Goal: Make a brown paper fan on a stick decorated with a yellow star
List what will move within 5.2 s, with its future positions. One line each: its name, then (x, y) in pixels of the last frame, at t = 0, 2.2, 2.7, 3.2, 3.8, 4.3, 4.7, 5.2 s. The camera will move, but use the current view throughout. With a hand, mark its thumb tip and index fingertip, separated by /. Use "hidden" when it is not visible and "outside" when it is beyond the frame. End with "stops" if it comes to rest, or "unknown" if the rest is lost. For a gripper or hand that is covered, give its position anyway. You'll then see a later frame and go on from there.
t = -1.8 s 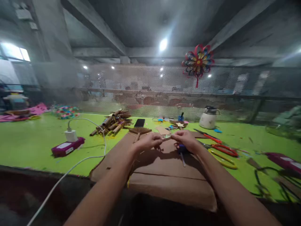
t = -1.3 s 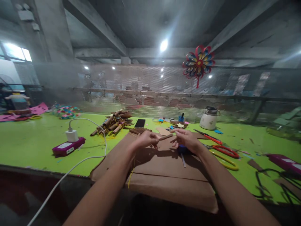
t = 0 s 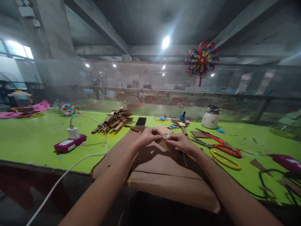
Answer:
left hand: (164, 138)/(162, 138) (167, 138)/(166, 143) (166, 140)/(169, 142) unknown
right hand: (167, 142)/(166, 143) (168, 137)/(168, 132) (169, 136)/(169, 133) (168, 138)/(167, 135) (169, 136)/(170, 138) (170, 135)/(172, 138) (172, 134)/(176, 137) (173, 134)/(175, 136)

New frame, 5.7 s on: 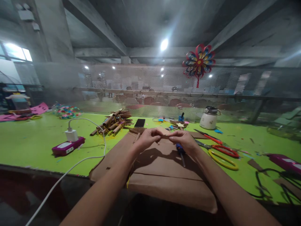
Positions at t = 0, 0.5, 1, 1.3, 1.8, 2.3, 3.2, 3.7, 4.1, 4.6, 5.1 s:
left hand: (163, 139)/(164, 137) (165, 140)/(160, 148) (166, 141)/(165, 145) (166, 141)/(165, 146) (166, 140)/(165, 144) (161, 138)/(159, 143) (160, 134)/(156, 135) (163, 139)/(163, 140) (164, 138)/(165, 139) stops

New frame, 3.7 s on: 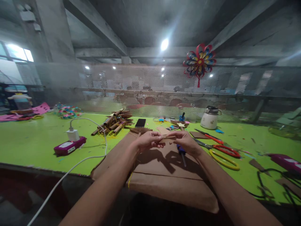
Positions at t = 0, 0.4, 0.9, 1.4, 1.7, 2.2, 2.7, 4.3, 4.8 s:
left hand: (164, 138)/(163, 139) (164, 137)/(166, 139) (166, 141)/(164, 139) (165, 142)/(166, 139) (168, 140)/(168, 147) (168, 144)/(167, 148) (168, 143)/(168, 146) stops

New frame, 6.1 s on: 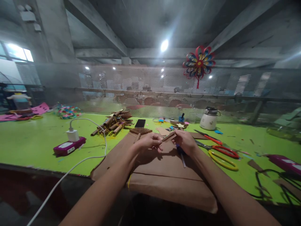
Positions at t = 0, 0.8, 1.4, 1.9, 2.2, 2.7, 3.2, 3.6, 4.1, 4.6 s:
left hand: (165, 142)/(162, 143) (166, 138)/(166, 141) (165, 140)/(163, 138) (166, 138)/(167, 145) (168, 142)/(166, 148) unknown
right hand: (174, 130)/(173, 134) (168, 138)/(168, 141) (168, 140)/(165, 139) (168, 142)/(165, 141) (168, 144)/(165, 142) (169, 146)/(165, 143) (171, 145)/(167, 141) (172, 141)/(168, 141) (171, 140)/(167, 137) (171, 139)/(169, 135)

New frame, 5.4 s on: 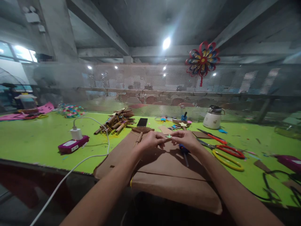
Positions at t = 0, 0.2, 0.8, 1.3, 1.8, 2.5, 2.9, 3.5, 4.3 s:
small folded brown paper strip: (169, 139) (169, 139) (169, 138) (168, 138) (168, 137) (170, 136) (171, 137) (171, 137) (173, 132)
right hand: (171, 138)/(170, 137) (171, 138)/(170, 138) (170, 139)/(170, 141) (170, 136)/(169, 140) (169, 136)/(170, 140) (172, 133)/(173, 137) (173, 133)/(176, 138) (172, 135)/(174, 137) (173, 137)/(169, 135)

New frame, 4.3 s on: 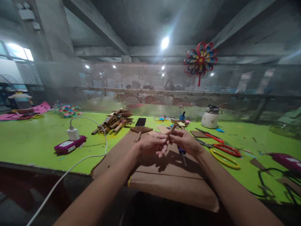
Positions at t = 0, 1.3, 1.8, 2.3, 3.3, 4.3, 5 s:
small folded brown paper strip: (171, 132) (165, 150) (165, 152) (165, 154) (167, 142) (166, 137) (166, 137)
left hand: (168, 141)/(169, 144) (161, 153)/(163, 154) unknown
right hand: (171, 137)/(167, 135) (167, 152)/(165, 157) (169, 154)/(169, 156) (172, 156)/(172, 156) (171, 144)/(168, 143) (166, 136)/(168, 138) (167, 135)/(169, 139)

